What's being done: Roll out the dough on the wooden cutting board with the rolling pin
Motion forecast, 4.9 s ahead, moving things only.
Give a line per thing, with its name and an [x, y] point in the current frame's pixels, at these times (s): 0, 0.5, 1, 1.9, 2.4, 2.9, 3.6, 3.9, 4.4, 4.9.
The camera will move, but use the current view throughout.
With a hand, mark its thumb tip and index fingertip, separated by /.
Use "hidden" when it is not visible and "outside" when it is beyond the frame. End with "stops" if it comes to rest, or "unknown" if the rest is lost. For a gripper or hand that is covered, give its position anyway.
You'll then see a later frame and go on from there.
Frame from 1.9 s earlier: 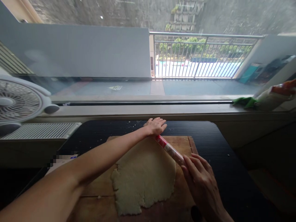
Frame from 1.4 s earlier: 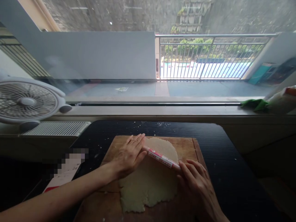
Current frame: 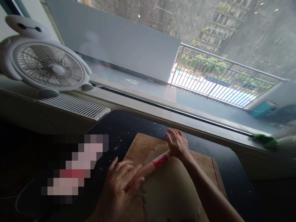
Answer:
wooden rolling pin with red label: [153, 166] [155, 172] [149, 165] [147, 170] [143, 165] [146, 166] [147, 171] [144, 167] [141, 169] [142, 177]
left hand: [140, 180]/[143, 167] [139, 189]/[146, 174] [136, 193]/[138, 174] [131, 193]/[135, 175] [130, 193]/[131, 174] [130, 192]/[134, 173] [130, 193]/[135, 176] [128, 194]/[132, 177] [117, 199]/[121, 181] [122, 206]/[129, 186]
right hand: [168, 134]/[168, 130] [170, 140]/[169, 133] [155, 127]/[157, 123] [165, 141]/[161, 132] [144, 130]/[148, 120] [150, 133]/[152, 128] [158, 144]/[159, 137] [141, 138]/[144, 129] [138, 142]/[139, 133] [145, 154]/[144, 146]

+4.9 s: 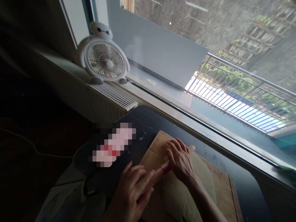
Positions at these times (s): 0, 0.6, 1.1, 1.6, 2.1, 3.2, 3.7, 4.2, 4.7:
wooden rolling pin with red label: [165, 168] [177, 170] [177, 146] [184, 145] [189, 151] [190, 154] [200, 153] [200, 160] [196, 160]
left hand: [147, 186]/[156, 171] [159, 171]/[169, 163] [177, 141]/[177, 137] [190, 133]/[184, 135] [192, 139]/[187, 140] [188, 146]/[189, 141] [205, 144]/[202, 144] [205, 149]/[203, 146] [194, 149]/[196, 142]
right hand: [169, 149]/[166, 143] [186, 168]/[187, 156] [192, 146]/[190, 143] [199, 149]/[197, 149] [205, 170]/[204, 161] [201, 186]/[203, 167] [216, 184]/[215, 166] [214, 189]/[212, 174] [203, 188]/[206, 173]

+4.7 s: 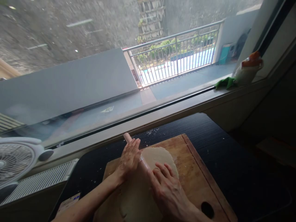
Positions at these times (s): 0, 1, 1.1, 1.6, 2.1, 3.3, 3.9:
wooden rolling pin with red label: [142, 162] [155, 147] [157, 145] [142, 157] [148, 158] [155, 159] [163, 172]
left hand: [141, 151]/[143, 141] [169, 137]/[168, 131] [173, 135]/[172, 130] [153, 181]/[158, 170] [150, 192]/[152, 172] [143, 174]/[145, 161] [151, 188]/[153, 173]
right hand: [154, 184]/[148, 170] [196, 177]/[189, 166] [198, 179]/[191, 167] [157, 135]/[155, 134] [145, 141]/[147, 140] [154, 142]/[157, 135] [162, 158]/[165, 145]

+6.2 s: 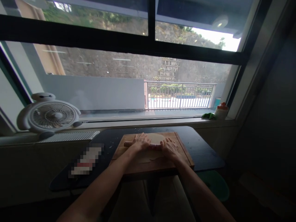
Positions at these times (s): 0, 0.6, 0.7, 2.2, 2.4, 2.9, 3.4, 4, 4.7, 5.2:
wooden rolling pin with red label: [149, 146] [149, 147] [149, 147] [147, 150] [147, 155] [147, 150] [145, 158] [145, 160] [147, 155] [143, 149]
left hand: [152, 143]/[151, 138] [150, 143]/[150, 141] [151, 143]/[150, 141] [147, 144]/[147, 144] [146, 151]/[146, 148] [147, 143]/[148, 143] [145, 155]/[146, 152] [146, 157]/[146, 152] [148, 152]/[147, 148] [137, 141]/[136, 138]
right hand: [162, 142]/[163, 142] [162, 143]/[162, 143] [162, 142]/[162, 143] [159, 143]/[160, 147] [159, 154]/[159, 148] [159, 144]/[159, 145] [160, 160]/[159, 152] [161, 162]/[159, 154] [160, 151]/[159, 149] [157, 141]/[158, 144]

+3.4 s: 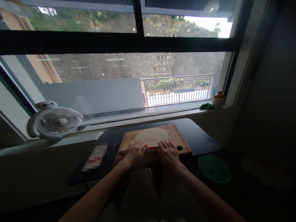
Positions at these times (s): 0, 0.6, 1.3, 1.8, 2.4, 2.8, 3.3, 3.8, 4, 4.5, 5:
wooden rolling pin with red label: [147, 150] [147, 151] [148, 147] [145, 143] [144, 146] [145, 142] [145, 142] [145, 145] [145, 144] [145, 143] [146, 142]
left hand: [146, 147]/[147, 145] [147, 149]/[147, 145] [148, 144]/[148, 142] [138, 136]/[137, 134] [138, 141]/[138, 138] [138, 137]/[136, 133] [138, 137]/[137, 135] [138, 143]/[138, 138] [138, 141]/[138, 137] [138, 138]/[138, 135] [141, 136]/[140, 136]
right hand: [160, 149]/[158, 143] [161, 151]/[158, 145] [159, 142]/[158, 141] [156, 134]/[158, 137] [155, 139]/[157, 138] [154, 133]/[156, 136] [154, 135]/[155, 136] [156, 141]/[157, 136] [154, 140]/[156, 136] [154, 136]/[155, 137] [154, 133]/[156, 136]

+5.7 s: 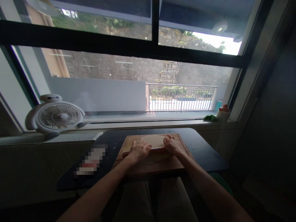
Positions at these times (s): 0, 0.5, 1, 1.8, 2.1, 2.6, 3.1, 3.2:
left hand: [150, 149]/[151, 148] [151, 152]/[151, 150] [151, 145]/[150, 142] [152, 144]/[152, 143] [154, 155]/[154, 149] [150, 145]/[150, 142] [138, 153]/[139, 147] [138, 155]/[139, 148]
right hand: [165, 141]/[164, 143] [169, 148]/[168, 146] [170, 142]/[168, 140] [172, 144]/[170, 144] [171, 151]/[171, 147] [164, 139]/[163, 140] [157, 129]/[156, 133] [156, 130]/[156, 134]

